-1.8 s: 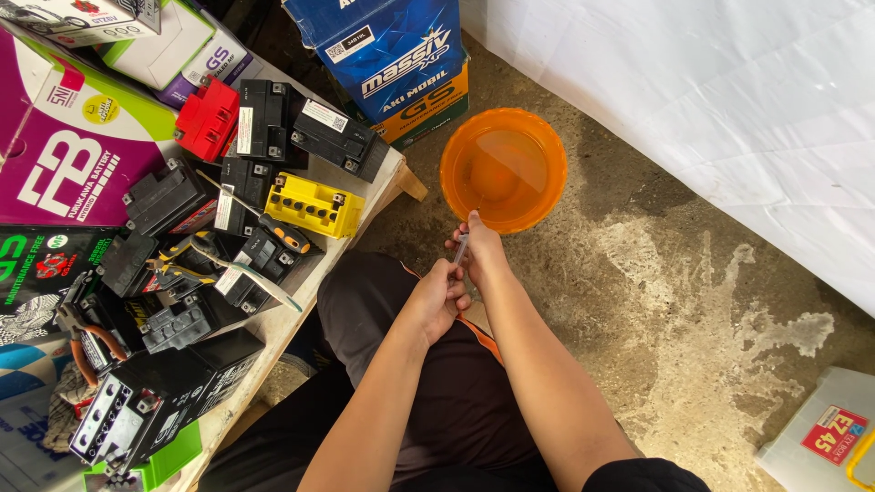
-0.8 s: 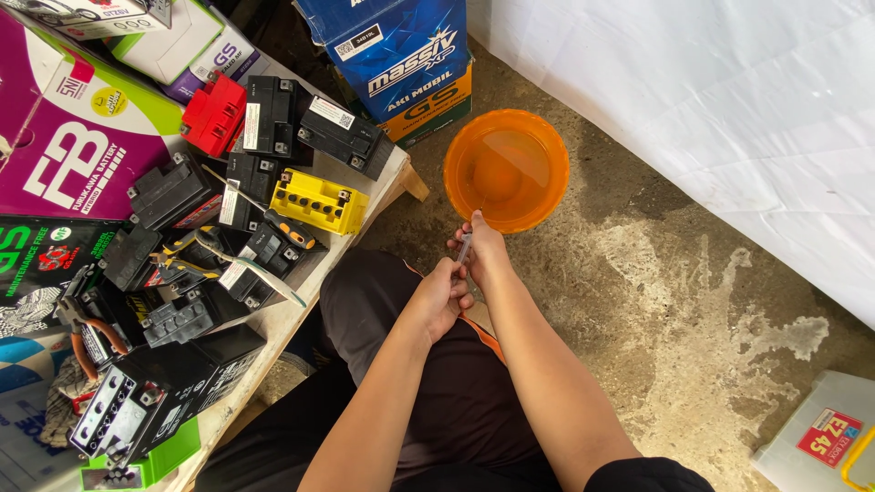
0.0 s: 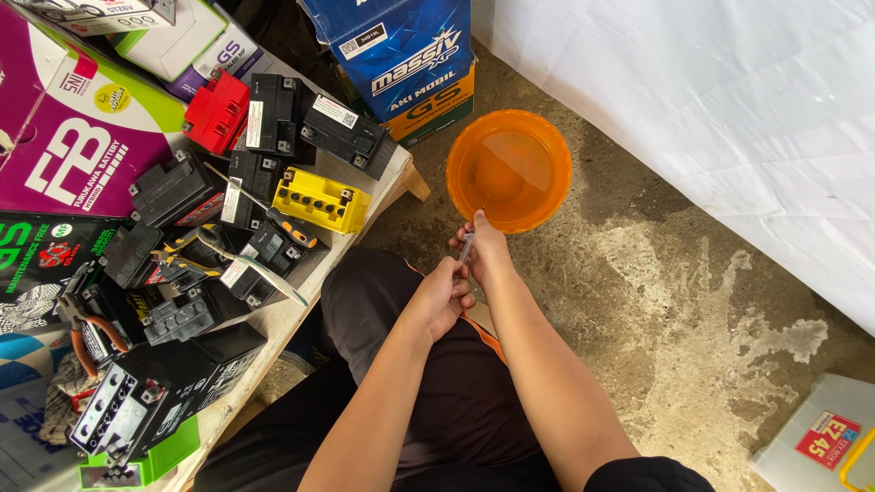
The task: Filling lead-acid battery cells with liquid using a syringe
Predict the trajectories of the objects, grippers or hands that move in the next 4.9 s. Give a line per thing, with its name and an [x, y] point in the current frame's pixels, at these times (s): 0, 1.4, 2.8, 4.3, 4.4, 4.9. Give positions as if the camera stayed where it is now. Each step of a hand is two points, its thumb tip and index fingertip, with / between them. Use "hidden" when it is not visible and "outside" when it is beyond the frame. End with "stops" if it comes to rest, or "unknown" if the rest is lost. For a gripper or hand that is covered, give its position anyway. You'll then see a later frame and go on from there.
clear plastic syringe with needle: [465, 250] [338, 373] [163, 479] outside outside outside
left hand: [459, 262]/[463, 272] [328, 396]/[339, 366] [119, 455]/[128, 431] outside outside outside
right hand: [484, 212]/[470, 226] [353, 404]/[358, 356] outside/[178, 446] outside/[122, 490] outside outside

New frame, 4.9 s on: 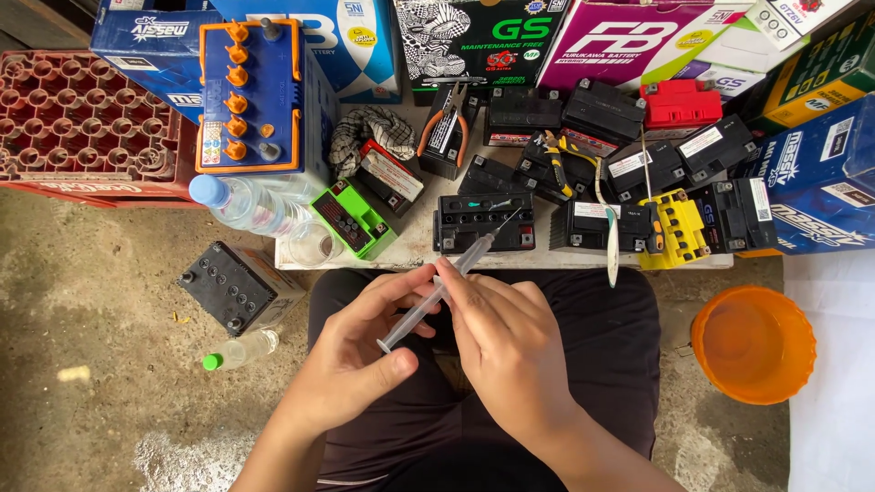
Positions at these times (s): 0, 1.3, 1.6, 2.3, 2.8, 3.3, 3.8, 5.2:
clear plastic syringe with needle: [439, 291] [386, 253] [377, 249] [380, 241] [374, 234] [372, 225] [374, 224] [380, 224]
left hand: [418, 358]/[431, 273] [304, 266]/[399, 231] [296, 259]/[392, 228] [302, 241]/[401, 218] [294, 223]/[390, 215] [294, 210]/[387, 211] [290, 205]/[391, 201] [300, 212]/[388, 211]
right hand: [453, 302]/[439, 259] [541, 205]/[523, 164] [517, 207]/[508, 187] [530, 209]/[505, 190] stops

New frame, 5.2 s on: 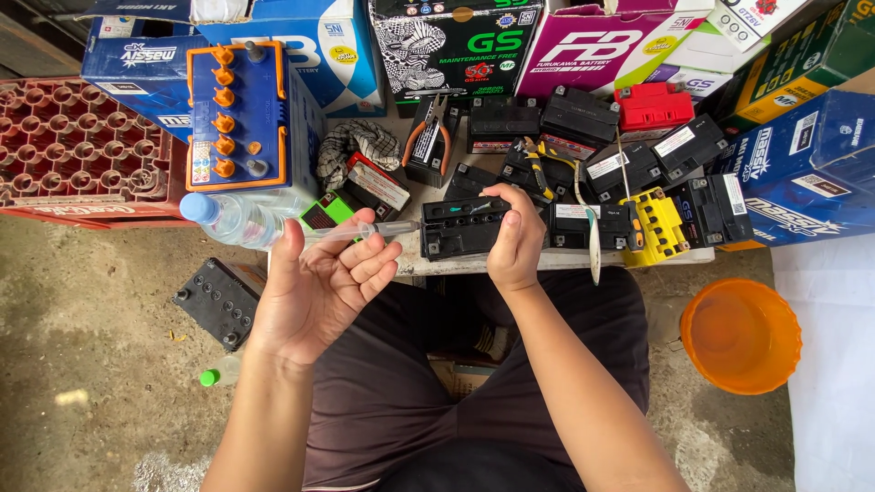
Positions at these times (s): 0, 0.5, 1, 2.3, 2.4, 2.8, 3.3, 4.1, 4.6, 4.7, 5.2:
clear plastic syringe with needle: [360, 231] [360, 233] [360, 235] [367, 235] [367, 235] [396, 226] [426, 201] [464, 183] [472, 185] [473, 182] [478, 178]
left hand: [280, 223]/[367, 218] [281, 225]/[368, 218] [284, 226]/[367, 219] [296, 225]/[379, 218] [293, 226]/[384, 217] [385, 280]/[410, 210] [432, 231]/[419, 224] [436, 178]/[469, 166] [456, 207]/[472, 191] [454, 206]/[472, 191] [462, 206]/[477, 192]
right hand: [511, 212]/[486, 192] [510, 211]/[485, 191] [509, 211]/[486, 191] [507, 212]/[484, 192] [508, 212]/[485, 192] [469, 210]/[460, 165] [429, 203]/[426, 182] [463, 168]/[459, 138] [485, 152]/[474, 147] [487, 150]/[474, 148] [490, 139]/[480, 141]

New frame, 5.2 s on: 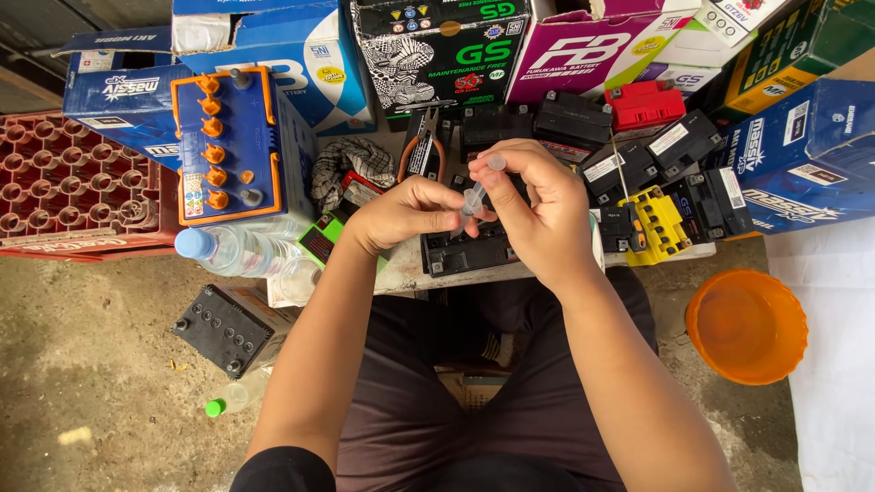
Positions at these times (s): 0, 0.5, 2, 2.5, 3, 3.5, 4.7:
clear plastic syringe with needle: [474, 200] [480, 191] [469, 208] [398, 295] [362, 312] [344, 299] [351, 291]
left hand: [460, 226]/[474, 210] [462, 221]/[482, 208] [452, 236]/[468, 217] [359, 314]/[396, 246] [320, 348]/[350, 273] [272, 342]/[323, 257] [284, 321]/[326, 247]
right hand: [485, 164]/[475, 166] [491, 154]/[487, 162] [475, 186]/[469, 176] [402, 304]/[390, 274] [346, 347]/[315, 319] [525, 234]/[533, 198] [512, 206]/[475, 203]

